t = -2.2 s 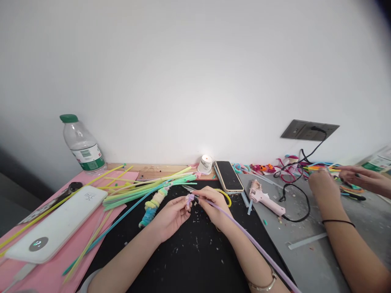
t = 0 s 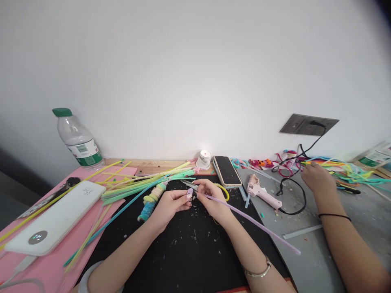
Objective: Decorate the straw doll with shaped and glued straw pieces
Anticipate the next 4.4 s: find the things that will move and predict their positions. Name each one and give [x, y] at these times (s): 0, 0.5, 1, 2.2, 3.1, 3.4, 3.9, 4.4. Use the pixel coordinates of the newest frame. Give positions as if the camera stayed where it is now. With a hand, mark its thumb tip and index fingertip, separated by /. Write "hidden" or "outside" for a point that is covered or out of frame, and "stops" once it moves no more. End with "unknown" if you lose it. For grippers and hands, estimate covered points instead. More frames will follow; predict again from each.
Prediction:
left hand: [194, 195]/[195, 193] [193, 196]/[196, 198] stops
right hand: [198, 195]/[194, 184] [197, 194]/[193, 185] [196, 193]/[198, 191] [197, 193]/[200, 197] stops

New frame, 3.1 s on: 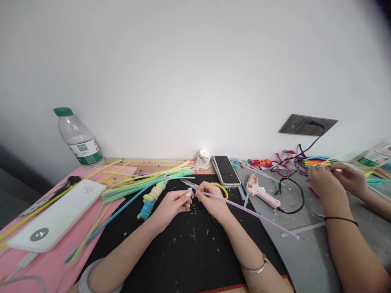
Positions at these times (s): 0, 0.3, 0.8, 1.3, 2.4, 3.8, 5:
left hand: [192, 193]/[194, 201] [191, 192]/[193, 200] [192, 193]/[194, 198] [191, 191]/[193, 199] [192, 196]/[193, 201] [199, 204]/[190, 189] [188, 189]/[185, 191]
right hand: [197, 191]/[199, 196] [198, 192]/[199, 197] [198, 189]/[200, 195] [198, 189]/[199, 196] [195, 190]/[197, 196] [196, 189]/[196, 187] [195, 191]/[195, 192]

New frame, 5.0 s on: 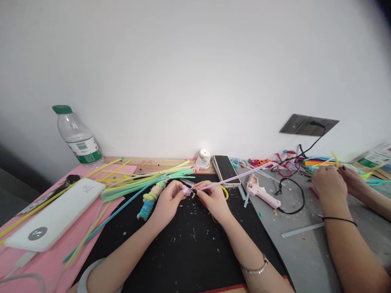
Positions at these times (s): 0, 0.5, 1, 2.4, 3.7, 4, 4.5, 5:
pink hot glue gun: [261, 191] [261, 191] [261, 191] [255, 165] [213, 191] [212, 193] [213, 190] [214, 189]
right hand: [195, 190]/[195, 191] [197, 189]/[196, 190] [198, 187]/[199, 188] [248, 176]/[248, 179] [210, 199]/[202, 189] [209, 199]/[201, 190] [210, 198]/[202, 190] [210, 196]/[203, 186]

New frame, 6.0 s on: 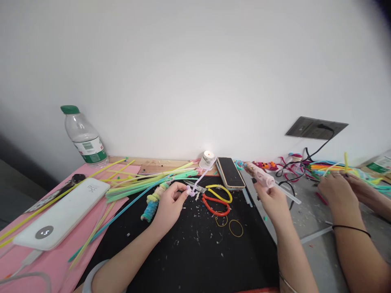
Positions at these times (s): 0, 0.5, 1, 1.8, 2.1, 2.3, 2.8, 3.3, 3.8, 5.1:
pink hot glue gun: [261, 176] [263, 192] [265, 198] stops
left hand: [189, 190]/[187, 192] [190, 191]/[188, 193] [193, 195]/[192, 198] [190, 189]/[187, 193] [189, 188]/[187, 192] [188, 188]/[187, 192] [189, 186]/[185, 190] [186, 184]/[184, 188] [186, 186]/[186, 188] [195, 195]/[195, 196]
right hand: [252, 183]/[251, 177] [263, 195]/[264, 189] [213, 176]/[212, 182] [206, 191]/[204, 193] [204, 194]/[202, 197] [202, 195]/[200, 198] [194, 201]/[192, 203] [193, 201]/[194, 205] [199, 196]/[198, 198] [207, 193]/[204, 196]

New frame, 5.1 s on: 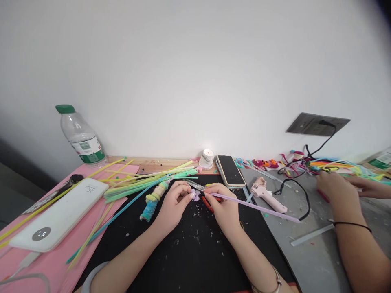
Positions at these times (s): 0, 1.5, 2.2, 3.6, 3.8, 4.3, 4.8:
left hand: [194, 194]/[194, 195] [189, 186]/[189, 185] [192, 189]/[194, 190] [190, 196]/[192, 200] [190, 196]/[193, 200] [192, 192]/[194, 198] [195, 194]/[196, 199]
right hand: [206, 192]/[204, 195] [192, 205]/[190, 202] [195, 199]/[197, 192] [200, 200]/[196, 195] [199, 201]/[195, 193] [198, 199]/[197, 188] [197, 199]/[197, 192]

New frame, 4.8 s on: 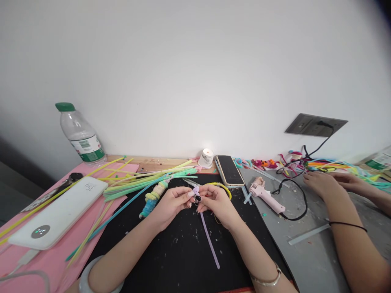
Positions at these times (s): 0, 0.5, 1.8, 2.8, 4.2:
left hand: [195, 193]/[196, 198] [193, 190]/[194, 194] [195, 196]/[194, 198] [195, 195]/[197, 193] [196, 194]/[194, 188]

